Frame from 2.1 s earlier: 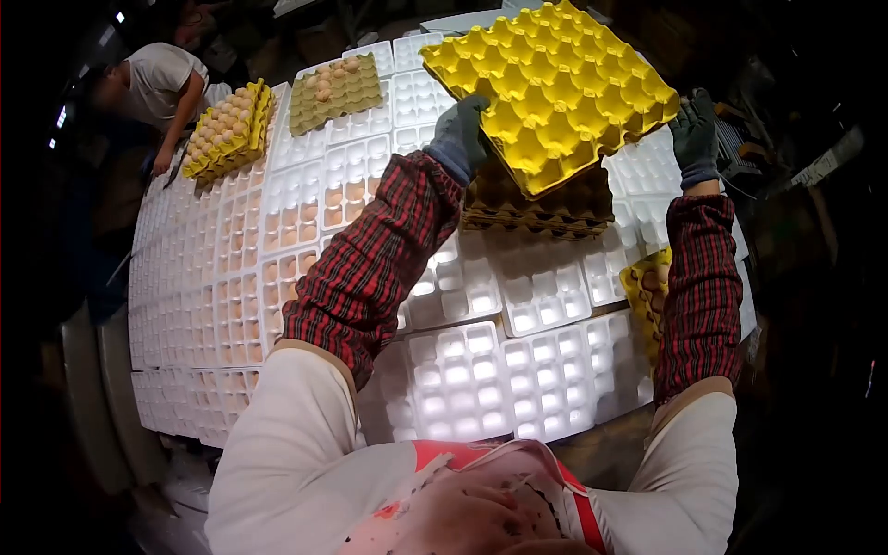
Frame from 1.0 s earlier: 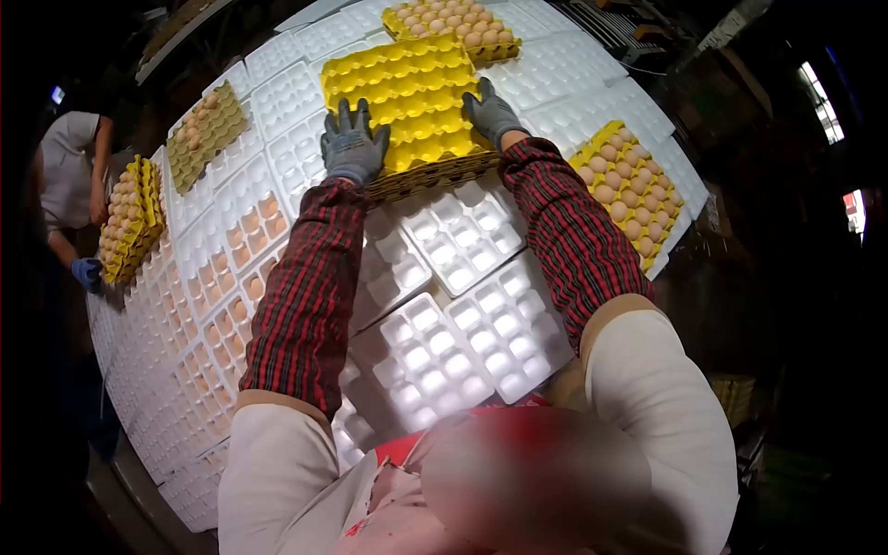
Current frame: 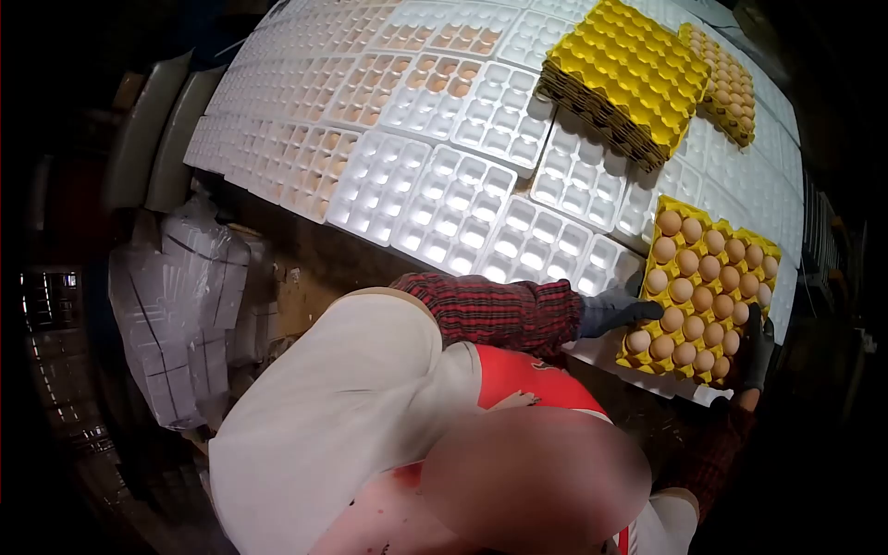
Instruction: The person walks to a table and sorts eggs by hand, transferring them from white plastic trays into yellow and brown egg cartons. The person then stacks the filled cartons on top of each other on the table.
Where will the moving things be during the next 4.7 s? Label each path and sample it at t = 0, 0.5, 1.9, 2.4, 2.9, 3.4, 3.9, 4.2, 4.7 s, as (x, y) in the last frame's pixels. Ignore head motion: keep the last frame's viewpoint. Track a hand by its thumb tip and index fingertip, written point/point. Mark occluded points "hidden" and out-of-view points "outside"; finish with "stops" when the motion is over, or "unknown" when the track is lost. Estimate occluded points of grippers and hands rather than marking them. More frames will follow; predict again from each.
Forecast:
yellow egg tray: (701, 294) (526, 205) (542, 208) stops
handful of brown eggs: hidden (473, 221) (474, 172) (413, 119) (408, 115) stops
handful of brown eggs: hidden (499, 230) (505, 177) (441, 124) stops
handful of brown eggs: hidden hidden hidden hidden hidden (514, 247) (532, 255) (517, 238) (517, 213)
handful of brown eggs: hidden hidden hidden hidden hidden (558, 264) (577, 283) (593, 268) (585, 239)
left hand: (660, 313)/(664, 270) (469, 210)/(475, 184) (464, 172)/(471, 159) (407, 127)/(407, 113) (413, 83)/(413, 70) (488, 250)/(501, 228) (535, 280)/(544, 257) (527, 255)/(536, 225) (511, 218)/(512, 208)
right hand: (748, 315)/(750, 309) (581, 228)/(608, 224) (500, 183)/(508, 168) (446, 121)/(437, 109) (416, 119)/(420, 96) (542, 282)/(553, 259) (571, 285)/(582, 266) (580, 279)/(594, 248) (570, 246)/(581, 229)

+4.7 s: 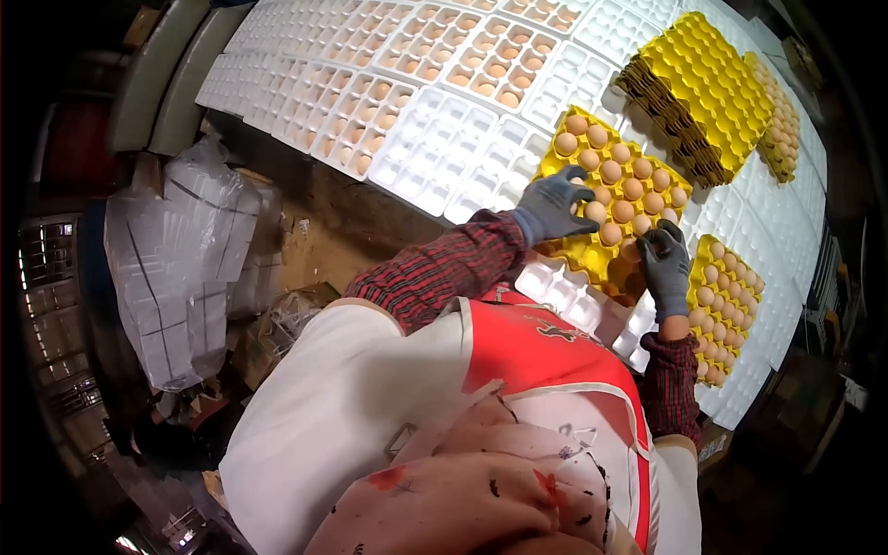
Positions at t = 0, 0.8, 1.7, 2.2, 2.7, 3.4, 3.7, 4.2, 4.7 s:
handful of brown eggs: (586, 205) (438, 134) (430, 115) stops
handful of brown eggs: (647, 244) (476, 150) (462, 136) stops
handful of brown eggs: hidden hidden (582, 158) (599, 181) (601, 142) (407, 188) (402, 177) (396, 163) (396, 163)
handful of brown eggs: hidden hidden (618, 225) (635, 204) (642, 169) (433, 197) (422, 188) (436, 187) (453, 185)
handful of brown eggs: hidden hidden hidden hidden hidden hidden hidden (658, 228) (671, 242)
left hand: (588, 213)/(588, 201) (436, 140)/(435, 120) (569, 168)/(579, 146) (607, 214)/(612, 195) (609, 169)/(613, 155) (406, 195)/(400, 172) (397, 178)/(400, 158) (507, 155)/(511, 129) (664, 219)/(662, 207)
right hand: (634, 249)/(646, 235) (479, 164)/(478, 136) (600, 244)/(610, 217) (620, 220)/(629, 203) (631, 196)/(639, 173) (439, 198)/(432, 178) (407, 162)/(405, 134) (635, 254)/(647, 232) (661, 254)/(674, 237)

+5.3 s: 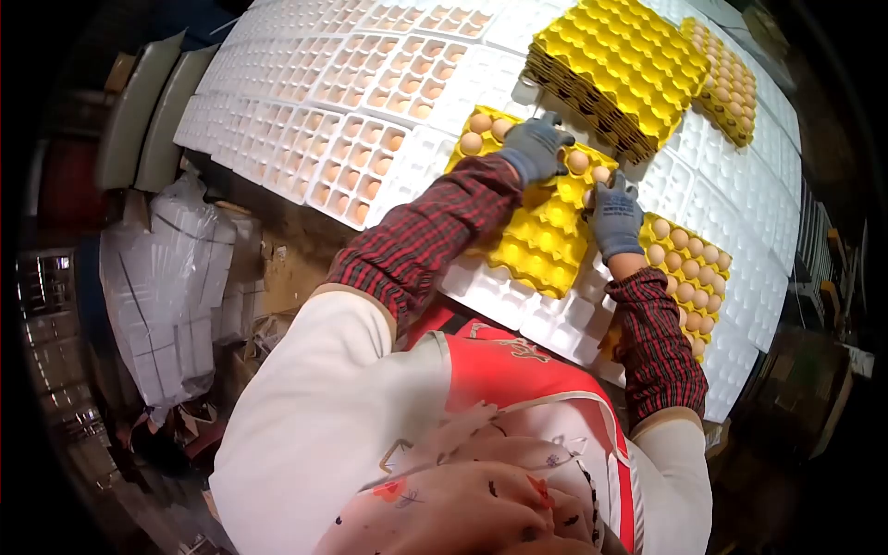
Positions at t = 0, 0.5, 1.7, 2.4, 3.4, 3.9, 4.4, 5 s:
yellow egg tray: (530, 205) (530, 205) (530, 205) (530, 205) (530, 205) (514, 184) (565, 187) (631, 48)
handful of brown eggs: (552, 144) (391, 146) hidden (400, 174) stops
handful of brown eggs: (599, 191) (531, 210) hidden (427, 204) (427, 204) (427, 204) hidden hidden
handful of brown eggs: (476, 133) (476, 133) (473, 124) (464, 90) (456, 88) (459, 70) (459, 70) hidden
handful of brown eggs: hidden (528, 145) (526, 137) (596, 167) (492, 97) (486, 81) (486, 81) hidden
left hand: (562, 158)/(565, 140) (394, 156)/(409, 140) (462, 157)/(476, 134) (470, 103)/(484, 86) (460, 98)/(465, 83) (487, 42)/(489, 29) (474, 103)/(472, 55) (555, 36)/(548, 36)
right hand: (592, 210)/(599, 189) (529, 208)/(516, 187) (523, 151)/(523, 121) (600, 179)/(603, 154) (488, 101)/(506, 96) (517, 96)/(534, 81) (656, 194)/(667, 189) (655, 45)/(692, 52)

